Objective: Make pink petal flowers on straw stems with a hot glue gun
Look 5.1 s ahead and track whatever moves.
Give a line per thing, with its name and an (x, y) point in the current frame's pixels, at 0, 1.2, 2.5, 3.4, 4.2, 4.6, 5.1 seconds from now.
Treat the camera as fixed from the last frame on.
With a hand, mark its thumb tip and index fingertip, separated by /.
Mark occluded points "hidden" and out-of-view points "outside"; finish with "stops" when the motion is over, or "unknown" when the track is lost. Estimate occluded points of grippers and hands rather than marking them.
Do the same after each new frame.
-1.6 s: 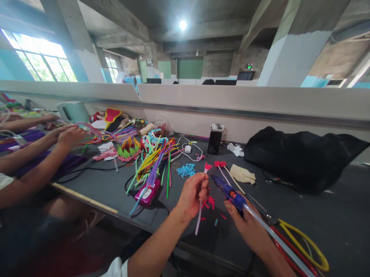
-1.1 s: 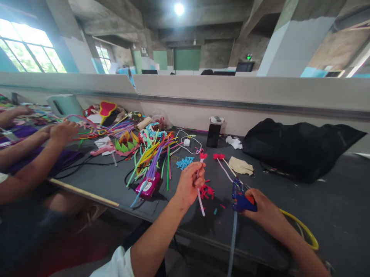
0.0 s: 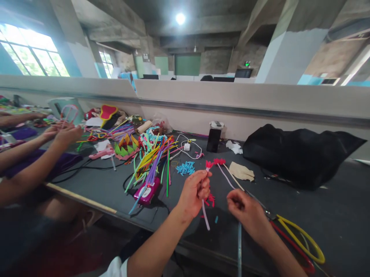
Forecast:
right hand: (228, 201)/(227, 203) (218, 170)/(216, 171) (216, 169)/(216, 172) (215, 170)/(216, 172) (215, 172)/(213, 170) (217, 171)/(215, 173) (224, 167)/(223, 167)

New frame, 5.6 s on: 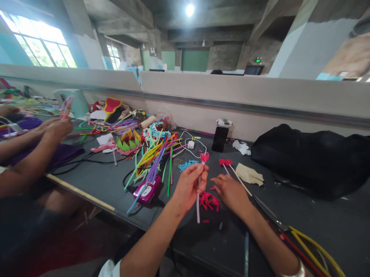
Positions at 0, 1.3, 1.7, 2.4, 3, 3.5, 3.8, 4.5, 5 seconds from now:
pink petal flower on a pale straw stem: (199, 183) (205, 195) (206, 197) (206, 198) (206, 198) (206, 199) (206, 199) (208, 195) (210, 195)
small pink petal: (212, 189) (225, 164) (220, 169) (218, 169) (219, 170) (219, 169) (219, 169) hidden hidden
left hand: (205, 166)/(207, 169) (211, 171)/(214, 176) (212, 172)/(216, 178) (213, 173)/(218, 179) (215, 175)/(218, 181) (216, 175)/(216, 182) (216, 175)/(217, 183) (214, 173)/(218, 180) (216, 175)/(220, 182)
right hand: (217, 186)/(212, 184) (230, 170)/(229, 167) (225, 171)/(225, 169) (224, 171)/(223, 172) (224, 171)/(223, 172) (224, 171)/(223, 173) (224, 171)/(223, 173) (231, 169)/(230, 168) (225, 173)/(222, 169)

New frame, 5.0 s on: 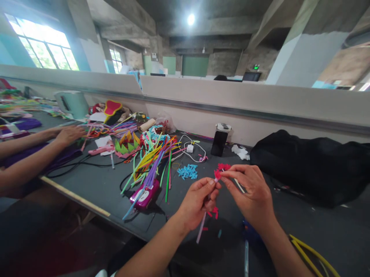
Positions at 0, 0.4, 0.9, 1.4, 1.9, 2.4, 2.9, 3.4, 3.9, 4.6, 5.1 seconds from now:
pink petal flower on a pale straw stem: (209, 202) (207, 203) (207, 204) (206, 203) (206, 201) (201, 199) (198, 196) (201, 197) (201, 196) (202, 196) (204, 198)
left hand: (215, 181)/(220, 188) (216, 181)/(218, 187) (216, 183)/(218, 189) (214, 181)/(216, 186) (212, 179)/(212, 184) (206, 177)/(206, 180) (204, 175)/(203, 178) (207, 176)/(207, 179) (206, 175)/(206, 178) (208, 176)/(209, 180) (211, 179)/(209, 181)
right hand: (224, 178)/(222, 175) (223, 177)/(221, 176) (223, 176)/(222, 177) (224, 176)/(221, 174) (235, 172)/(231, 171) (219, 191)/(216, 191) (211, 199)/(207, 200) (211, 197)/(209, 199) (215, 185)/(213, 189) (213, 184)/(210, 182) (213, 184)/(215, 181)

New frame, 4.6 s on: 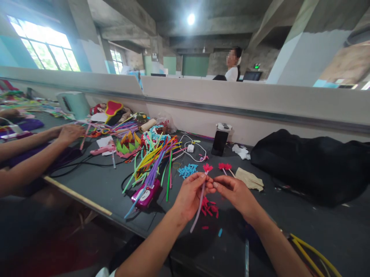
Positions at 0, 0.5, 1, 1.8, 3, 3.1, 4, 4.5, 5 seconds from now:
pink petal flower on a pale straw stem: (202, 195) (204, 196) (205, 194) (204, 195) (208, 200) stops
small pink petal: (212, 181) (212, 181) (216, 178) (223, 172) (217, 175) (216, 175) (216, 176) (216, 175) hidden
left hand: (208, 176)/(209, 179) (211, 178)/(209, 180) (212, 176)/(211, 179) (210, 176)/(210, 180) (214, 180)/(216, 185) stops
right hand: (213, 184)/(211, 181) (214, 183)/(216, 180) (219, 180)/(213, 180) (225, 176)/(222, 173) (222, 177)/(220, 176) (222, 176)/(220, 176) (222, 177)/(221, 177) (221, 177)/(220, 176) (232, 177)/(228, 176)

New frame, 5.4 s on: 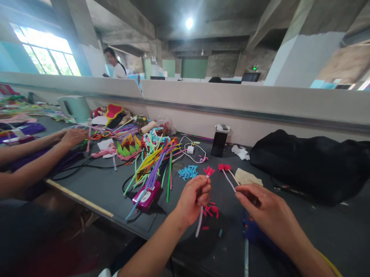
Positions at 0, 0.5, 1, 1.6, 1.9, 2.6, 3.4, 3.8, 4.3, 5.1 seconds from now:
pink petal flower on a pale straw stem: (203, 198) (205, 197) (204, 193) (205, 196) (209, 199) (211, 201) (212, 201) (211, 202) (210, 202) (206, 200)
blue hot glue gun: (251, 229) (254, 226) (253, 227) (282, 215) (260, 216) (256, 214) (256, 213) (256, 214) (256, 216) (248, 221)
left hand: (209, 179)/(209, 183) (210, 178)/(212, 182) (209, 177)/(210, 180) (211, 178)/(211, 181) (215, 181)/(215, 185) (219, 184)/(218, 189) (219, 184)/(220, 189) (219, 184)/(220, 189) (219, 184)/(220, 190) (214, 181)/(210, 183)
right hand: (238, 195)/(236, 193) (257, 230)/(253, 218) (266, 244)/(256, 229) (268, 218)/(261, 212) (246, 223)/(243, 217) (239, 220)/(243, 226) (239, 220)/(250, 234) (239, 220)/(251, 235) (238, 218)/(253, 238) (254, 230)/(252, 225)

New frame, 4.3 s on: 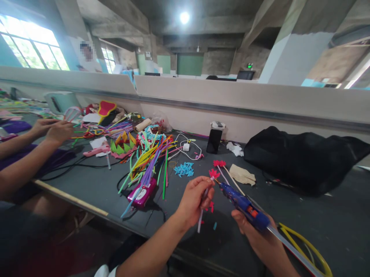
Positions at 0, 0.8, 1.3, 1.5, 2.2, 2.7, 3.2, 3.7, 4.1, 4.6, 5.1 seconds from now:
pink petal flower on a pale straw stem: (205, 197) (200, 195) (204, 198) (205, 199) (207, 200) (207, 201) (208, 201) (207, 201) (207, 201) (205, 194) (195, 183)
blue hot glue gun: (246, 208) (240, 213) (232, 221) stops
left hand: (213, 180)/(214, 185) (208, 176)/(205, 179) (212, 180)/(210, 183) (212, 181)/(210, 184) (215, 184)/(214, 187) (217, 184)/(216, 189) (217, 185)/(216, 188) (217, 186)/(216, 189) (217, 185)/(217, 190) (212, 179)/(216, 186) (201, 169)/(205, 173)
right hand: (231, 211)/(244, 229) (246, 222)/(244, 218) (234, 195)/(232, 189) (226, 186)/(222, 179) (223, 186)/(221, 182) (225, 184)/(224, 185) (225, 184)/(224, 186) (225, 185)/(225, 186) (225, 184)/(223, 185) (234, 181)/(234, 181) (215, 190)/(212, 192)

